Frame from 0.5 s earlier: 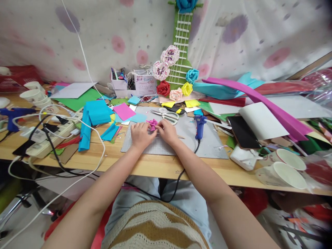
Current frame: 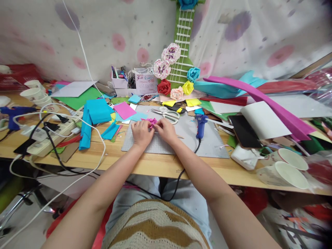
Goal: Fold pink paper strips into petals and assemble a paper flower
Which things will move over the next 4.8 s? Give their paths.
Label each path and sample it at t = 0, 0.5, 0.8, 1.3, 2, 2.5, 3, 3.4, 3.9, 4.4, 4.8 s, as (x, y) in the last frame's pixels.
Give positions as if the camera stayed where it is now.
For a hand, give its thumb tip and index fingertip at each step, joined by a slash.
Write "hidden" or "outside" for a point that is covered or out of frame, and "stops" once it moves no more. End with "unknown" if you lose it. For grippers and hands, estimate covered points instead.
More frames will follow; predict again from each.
pink paper flower: (152, 123) (152, 124) (152, 125) (153, 126) (154, 126) (154, 127) (155, 128) (155, 130) (154, 130) (154, 123) (153, 118)
right hand: (154, 125)/(156, 127) (155, 125)/(156, 127) (155, 125)/(155, 127) (156, 128)/(156, 128) (155, 128)/(156, 128) (156, 130)/(156, 129) (159, 129)/(158, 130) (158, 131)/(157, 132) (158, 130)/(157, 133) (158, 124)/(156, 126) (156, 124)/(155, 125)

